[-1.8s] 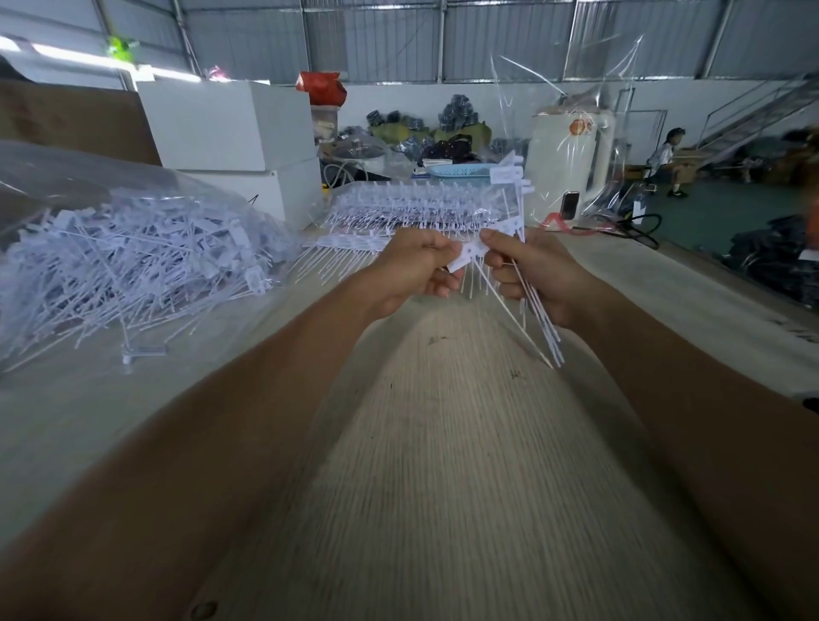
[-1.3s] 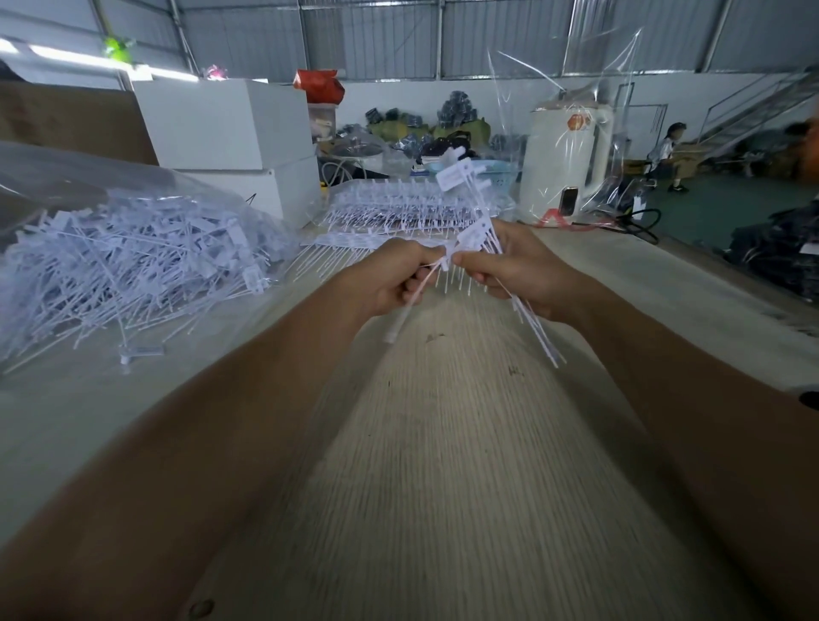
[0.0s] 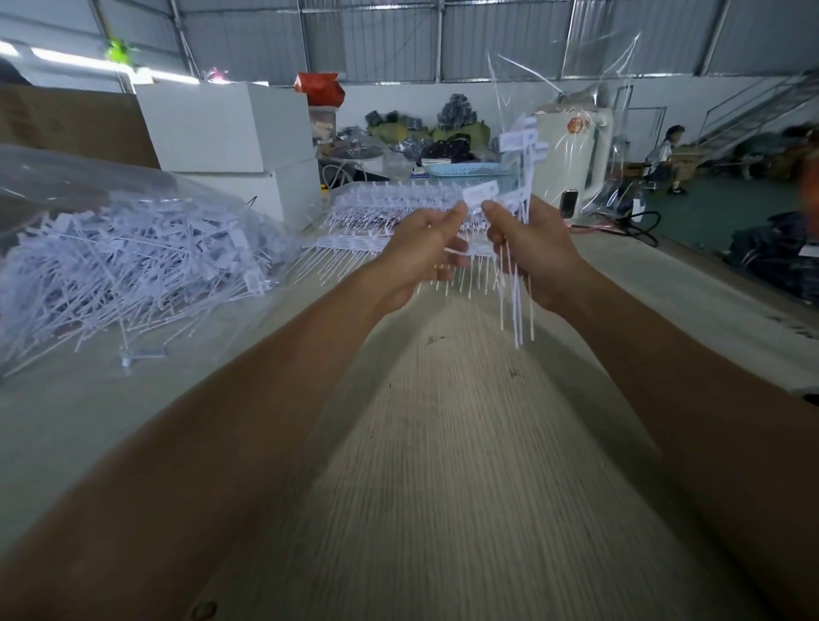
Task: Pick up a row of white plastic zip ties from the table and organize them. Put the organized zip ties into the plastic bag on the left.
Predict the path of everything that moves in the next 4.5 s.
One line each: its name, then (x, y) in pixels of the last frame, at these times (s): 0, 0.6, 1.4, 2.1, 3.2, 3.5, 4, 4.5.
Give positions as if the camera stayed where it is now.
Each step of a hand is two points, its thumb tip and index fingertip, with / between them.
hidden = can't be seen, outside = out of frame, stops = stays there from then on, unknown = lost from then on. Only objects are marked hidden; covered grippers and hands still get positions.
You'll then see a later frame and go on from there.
bunch of white zip ties: (514, 218) (540, 216) (528, 211) (276, 226) (61, 230) (43, 193) hidden hidden
left hand: (466, 209)/(462, 229) (512, 245)/(519, 278) (496, 232)/(500, 262) (252, 241)/(242, 279) (76, 250)/(78, 247) (87, 225)/(88, 236) (98, 219)/(93, 209) (89, 198)/(86, 204)
right hand: (486, 203)/(486, 209) (528, 187)/(525, 205) (506, 195)/(510, 213) (422, 282)/(414, 271) (414, 315)/(406, 310) (414, 314)/(404, 310) (420, 313)/(408, 311) (423, 313)/(413, 310)

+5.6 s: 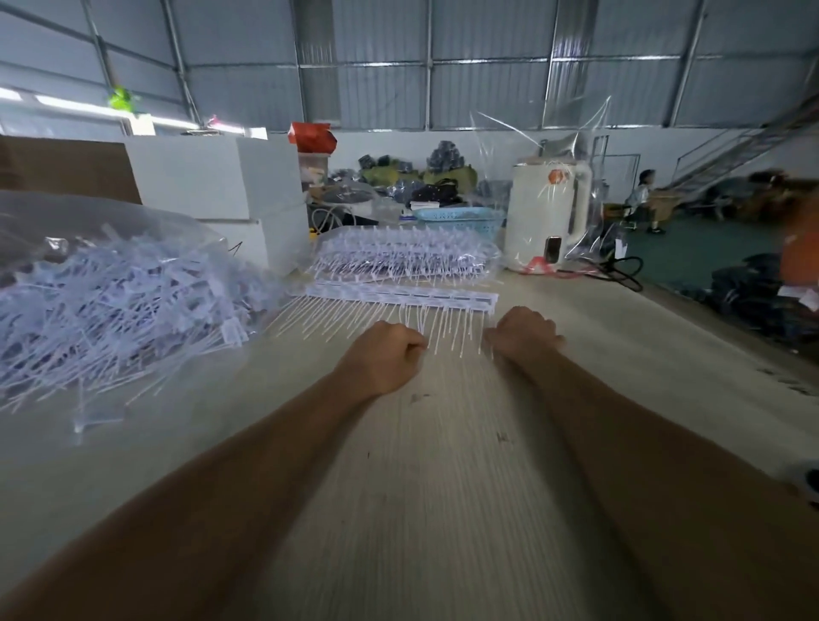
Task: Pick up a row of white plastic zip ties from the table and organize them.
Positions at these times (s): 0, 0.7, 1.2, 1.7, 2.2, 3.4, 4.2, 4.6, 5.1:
stacked rows of white zip ties: (397, 305) (398, 307) (408, 303) (413, 320) (417, 365) (432, 371) stops
strip of white zip ties: hidden hidden hidden hidden hidden (470, 313) (496, 278) (481, 266) (469, 270)
left hand: (414, 343)/(425, 346) (392, 325)/(404, 301) (403, 300)/(394, 277) (417, 321)/(401, 303) (414, 375)/(400, 341) (400, 282)/(424, 286) (486, 275)/(485, 296) (475, 253)/(471, 277) (464, 261)/(460, 286)
right hand: (486, 332)/(504, 330) (494, 317)/(504, 298) (421, 294)/(438, 283) (443, 310)/(449, 300) (457, 358)/(459, 339) (503, 288)/(487, 311) (515, 269)/(512, 270) (496, 263)/(496, 264) (485, 264)/(484, 266)

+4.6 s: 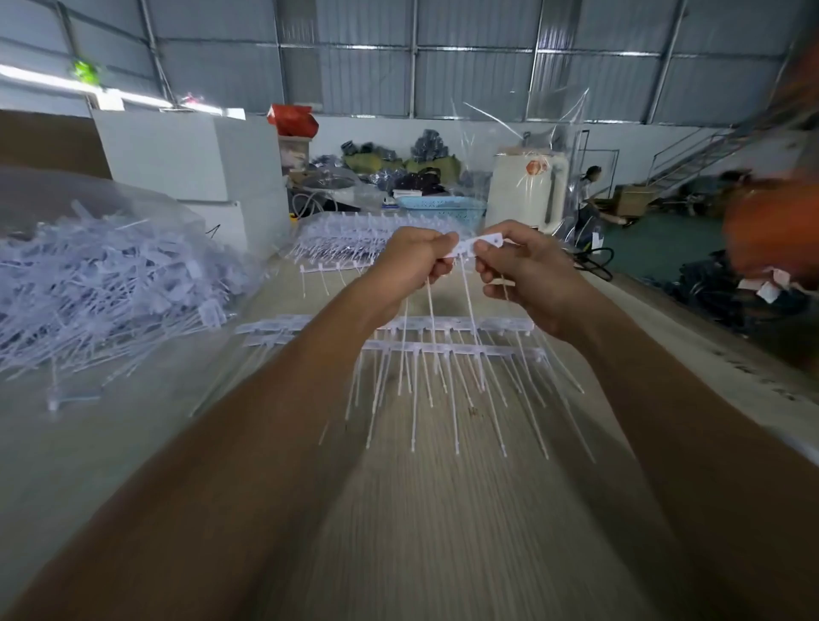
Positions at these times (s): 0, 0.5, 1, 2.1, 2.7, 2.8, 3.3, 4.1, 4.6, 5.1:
strip of white zip ties: (461, 250) (449, 254) (451, 258) (441, 258) (441, 250) (442, 245) (436, 250) (438, 251) (431, 244) (443, 256)
left hand: (455, 238)/(451, 260) (445, 246)/(440, 269) (444, 246)/(432, 275) (433, 248)/(430, 268) (435, 232)/(425, 264) (437, 227)/(423, 254) (432, 238)/(419, 255) (455, 225)/(435, 248) (435, 220)/(430, 249) (441, 259)/(458, 257)
right hand: (475, 247)/(475, 249) (465, 249)/(464, 250) (461, 252)/(467, 250) (453, 251)/(455, 261) (453, 252)/(454, 246) (454, 248)/(456, 241) (449, 252)/(451, 240) (518, 226)/(519, 227) (513, 212)/(509, 219) (486, 257)/(476, 247)

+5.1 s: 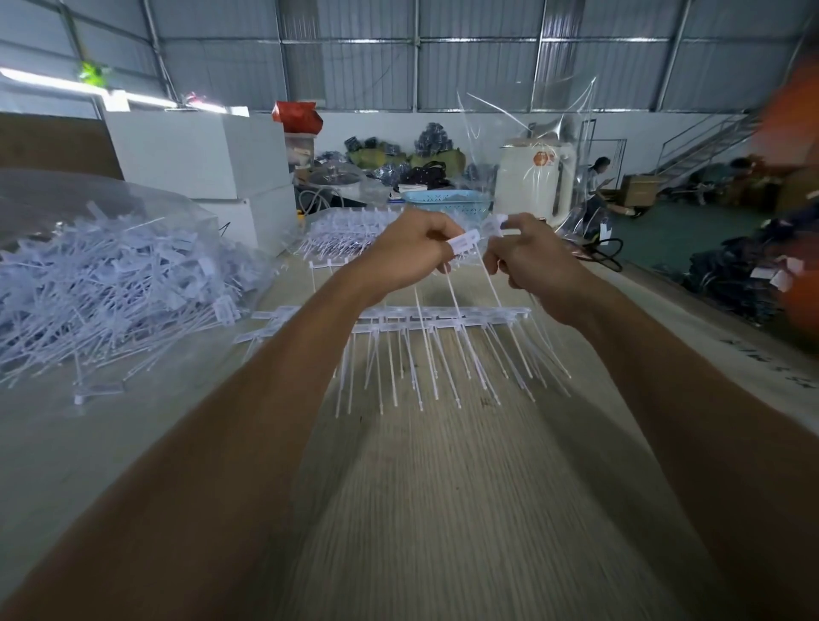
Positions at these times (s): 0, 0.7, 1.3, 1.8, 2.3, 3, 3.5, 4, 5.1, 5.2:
strip of white zip ties: (450, 248) (450, 249) (443, 222) (438, 223) (442, 216) (441, 238) (449, 253) (453, 230) (446, 234) (444, 226)
left hand: (448, 252)/(465, 249) (463, 243)/(462, 238) (432, 203)/(426, 232) (425, 222)/(439, 229) (437, 198)/(436, 226) (441, 227)/(455, 237) (469, 246)/(458, 229) (453, 205)/(450, 240) (449, 217)/(432, 235) (459, 214)/(450, 238)
right hand: (493, 249)/(483, 239) (471, 234)/(475, 254) (457, 214)/(459, 236) (456, 215)/(473, 202) (469, 204)/(480, 199) (492, 229)/(480, 252) (469, 222)/(463, 270) (484, 191)/(503, 215) (487, 185)/(481, 203) (524, 196)/(518, 216)

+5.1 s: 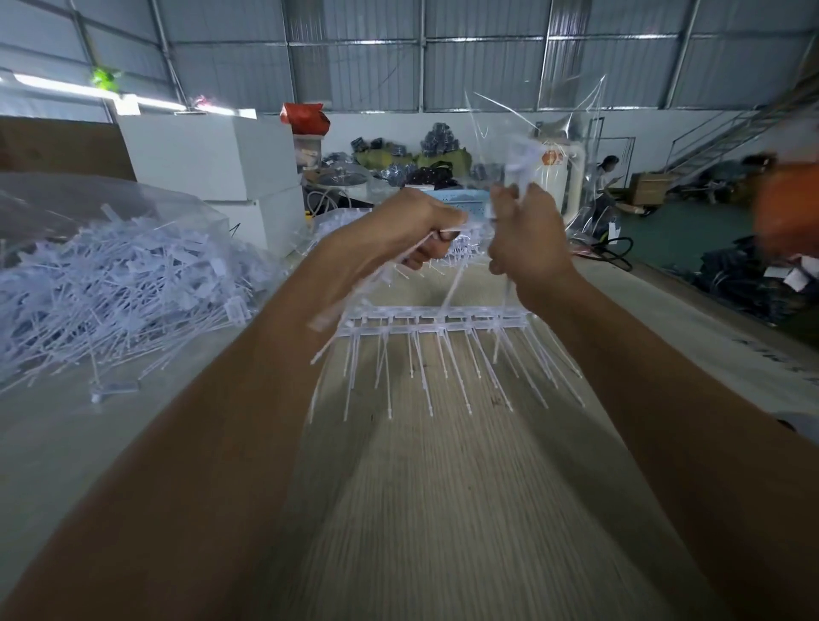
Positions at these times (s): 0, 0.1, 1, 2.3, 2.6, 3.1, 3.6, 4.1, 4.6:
strip of white zip ties: (458, 233) (456, 226) (463, 223) (467, 229) (466, 224) (470, 220) (458, 212) (457, 215) (457, 225)
left hand: (461, 217)/(444, 234) (471, 214)/(462, 238) (465, 193)/(447, 230) (476, 206)/(469, 227) (477, 201)/(458, 209) (460, 203)/(454, 224) (452, 187)/(449, 213) (457, 193)/(447, 222) (468, 202)/(446, 236)
right hand: (499, 184)/(492, 203) (536, 195)/(530, 215) (472, 216)/(489, 214) (479, 191)/(493, 225) (482, 190)/(457, 220) (482, 199)/(497, 218) (466, 202)/(478, 236) (471, 191)/(465, 223) (487, 197)/(478, 226)

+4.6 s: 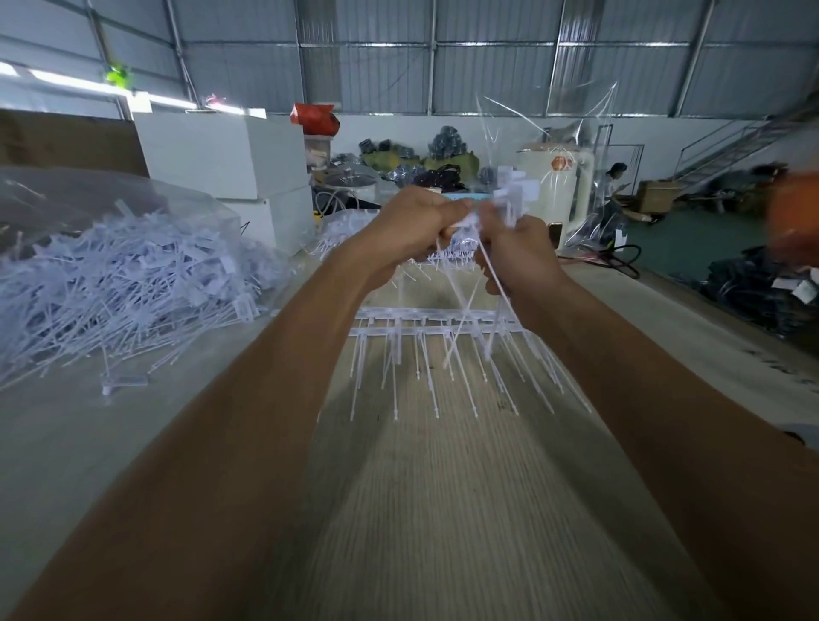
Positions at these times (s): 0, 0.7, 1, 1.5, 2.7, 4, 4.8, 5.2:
strip of white zip ties: (466, 228) (472, 223) (466, 217) (466, 203) (485, 229) (446, 250) (476, 228) (460, 224)
left hand: (477, 205)/(454, 239) (470, 186)/(461, 229) (466, 189)/(450, 225) (454, 214)/(454, 236) (482, 218)/(472, 218) (465, 248)/(452, 255) (466, 208)/(463, 219) (433, 229)/(459, 222)
right hand: (496, 201)/(486, 230) (474, 209)/(483, 222) (473, 209)/(485, 228) (485, 213)/(481, 210) (494, 203)/(495, 221) (531, 185)/(525, 193) (484, 221)/(488, 229) (464, 226)/(464, 224)

